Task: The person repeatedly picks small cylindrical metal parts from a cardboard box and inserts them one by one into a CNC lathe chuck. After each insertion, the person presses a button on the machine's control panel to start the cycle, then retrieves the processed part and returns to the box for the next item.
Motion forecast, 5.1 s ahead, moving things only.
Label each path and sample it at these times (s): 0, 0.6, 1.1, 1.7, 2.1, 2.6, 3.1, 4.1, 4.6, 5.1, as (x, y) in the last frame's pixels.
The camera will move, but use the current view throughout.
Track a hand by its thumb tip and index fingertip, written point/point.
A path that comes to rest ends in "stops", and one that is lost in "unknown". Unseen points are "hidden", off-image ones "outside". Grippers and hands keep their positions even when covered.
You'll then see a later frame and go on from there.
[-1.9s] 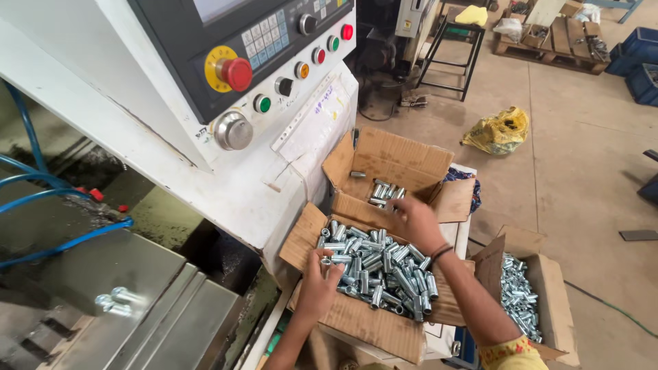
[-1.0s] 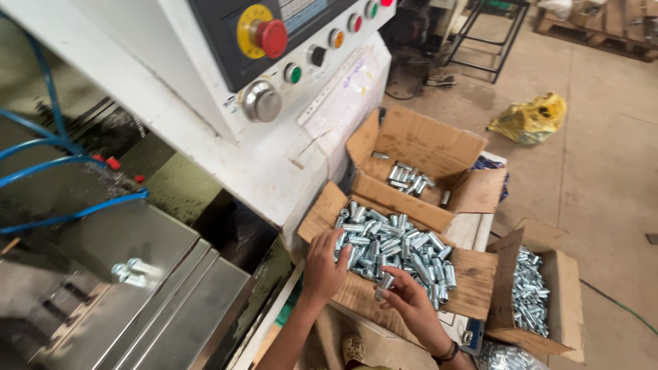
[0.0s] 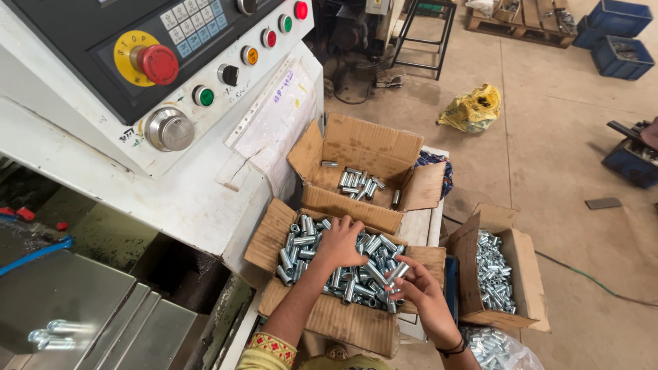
bunch of silver metal sleeves: hidden hidden (351, 250) (317, 230) (244, 302) outside outside outside outside outside
silver metal sleeve: (397, 273) (403, 275) (408, 275) (382, 286) (308, 341) outside outside outside outside outside
left hand: (363, 262)/(359, 228) (356, 267)/(359, 249) (358, 263)/(357, 248) (304, 225)/(302, 219) (232, 307)/(232, 290) outside outside outside outside outside
right hand: (399, 280)/(396, 258) (404, 281)/(402, 260) (411, 280)/(409, 261) (389, 274)/(380, 264) (285, 337)/(289, 322) outside outside outside outside outside

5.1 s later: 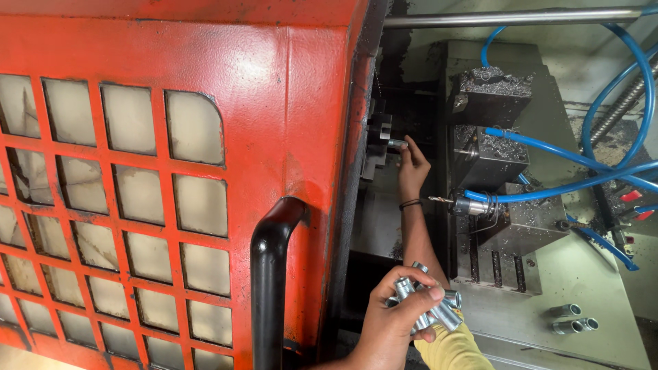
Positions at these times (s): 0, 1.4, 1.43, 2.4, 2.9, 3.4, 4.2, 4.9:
bunch of silver metal sleeves: (424, 301) (423, 301) (423, 300) (435, 309) (437, 314) (412, 310) outside outside
silver metal sleeve: (397, 144) (393, 143) (394, 143) (390, 145) (393, 146) (402, 163) stops
left hand: (436, 291)/(431, 286) (437, 293)/(429, 288) (437, 293)/(430, 287) (447, 301)/(437, 294) (449, 306)/(439, 300) (423, 300)/(416, 292) (427, 356)/(429, 347) outside
right hand: (403, 146)/(406, 136) (398, 143)/(400, 136) (398, 143)/(399, 135) (397, 142)/(397, 153) (394, 150)/(396, 142) (383, 171)/(399, 160) outside outside

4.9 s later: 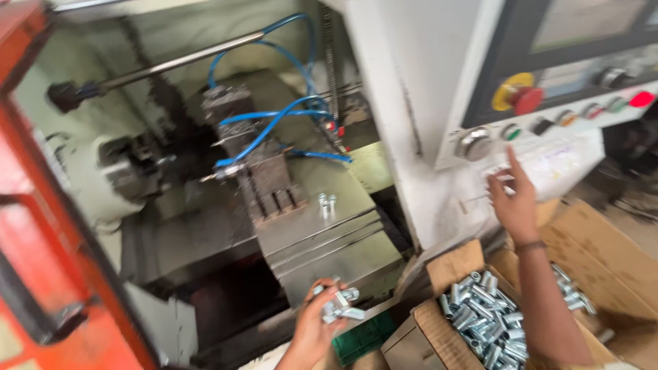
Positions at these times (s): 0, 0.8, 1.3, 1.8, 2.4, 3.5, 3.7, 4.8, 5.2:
bunch of silver metal sleeves: (337, 304) (395, 326) (447, 351) (461, 362) (350, 356) (273, 368) (271, 367) (233, 220) (204, 225)
silver metal sleeve: (504, 181) (499, 308) (586, 328) hidden hidden hidden hidden hidden hidden
silver metal sleeve: hidden hidden hidden hidden (373, 348) (274, 345) (270, 343) (195, 226) (189, 158)
left hand: (330, 293)/(330, 287) (387, 305)/(391, 304) (446, 326)/(449, 326) (463, 346)/(464, 340) (343, 335)/(344, 328) (282, 369)/(278, 356) (280, 369)/(275, 359) (240, 213)/(234, 209) (208, 214)/(200, 215)
right hand: (489, 180)/(509, 149) (539, 289)/(505, 273) outside/(601, 297) outside/(493, 346) (387, 346)/(383, 330) (313, 332)/(303, 323) (310, 327)/(300, 319) (221, 227)/(219, 223) (201, 155)/(201, 154)

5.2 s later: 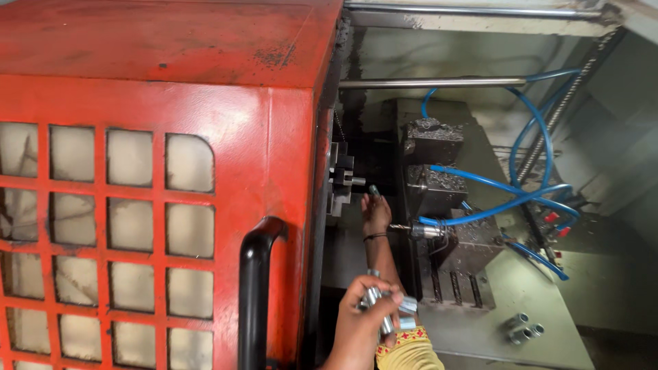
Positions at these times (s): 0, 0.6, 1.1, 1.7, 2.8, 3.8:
bunch of silver metal sleeves: (388, 307) (389, 324) (390, 324) (385, 322) (400, 332) outside
silver metal sleeve: (357, 181) (360, 190) (363, 198) hidden hidden outside
silver metal sleeve: (374, 192) (373, 188) (360, 183) (356, 183) (356, 184) (375, 203)
left hand: (398, 297)/(386, 291) (401, 318)/(388, 311) (402, 317)/(389, 312) (397, 316)/(385, 309) (413, 334)/(399, 326) outside/(391, 364)
right hand: (378, 186)/(377, 184) (373, 188)/(380, 185) (365, 185)/(365, 176) (359, 180)/(361, 171) (359, 187)/(361, 186) outside

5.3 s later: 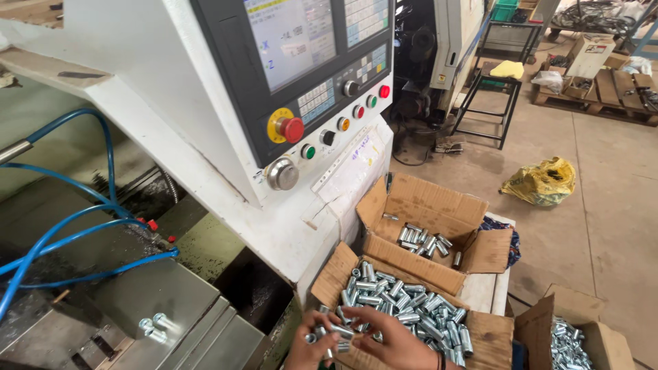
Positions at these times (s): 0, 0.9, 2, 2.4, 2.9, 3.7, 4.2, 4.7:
bunch of silver metal sleeves: (327, 335) outside outside outside outside (64, 363) outside outside
silver metal sleeve: hidden outside outside outside outside (14, 349) outside (20, 292)
left hand: (337, 337)/(328, 332) outside outside outside outside (57, 355)/(56, 335) (91, 355)/(86, 344) (101, 354)/(94, 342)
right hand: (355, 342)/(344, 312) outside outside outside outside/(180, 364) (11, 348)/(14, 337) outside (26, 294)/(33, 287)

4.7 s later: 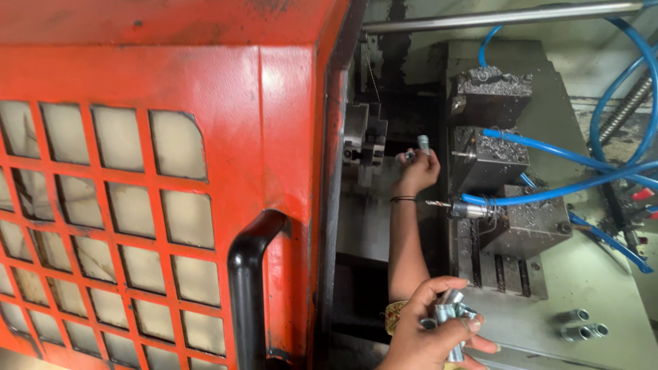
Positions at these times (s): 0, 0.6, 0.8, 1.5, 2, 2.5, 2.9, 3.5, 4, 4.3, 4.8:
bunch of silver metal sleeves: (450, 320) (449, 320) (450, 321) (452, 325) (449, 321) (450, 323) (452, 325) (440, 315) (423, 315) stops
silver metal sleeve: (405, 157) (395, 168) (395, 166) hidden hidden hidden hidden (380, 209) (445, 260) (495, 299) outside
silver metal sleeve: (424, 144) (392, 148) (392, 148) (389, 148) (389, 147) (390, 149) (393, 149) (392, 182) (527, 327) (591, 346) (577, 341)
left hand: (472, 323)/(463, 287) (469, 325)/(462, 287) (469, 328)/(463, 289) (466, 334)/(464, 293) (461, 330)/(459, 288) (462, 334)/(463, 293) (464, 337)/(466, 296) (457, 320)/(451, 279) (439, 312)/(437, 274) stops
right hand: (426, 149)/(431, 147) (399, 151)/(400, 143) (401, 148)/(400, 140) (398, 146)/(396, 141) (403, 137)/(394, 156) (395, 147)/(393, 149) (393, 151)/(392, 147) (398, 185)/(390, 190) (531, 338)/(529, 320) (583, 347)/(594, 338) (627, 365)/(614, 345)

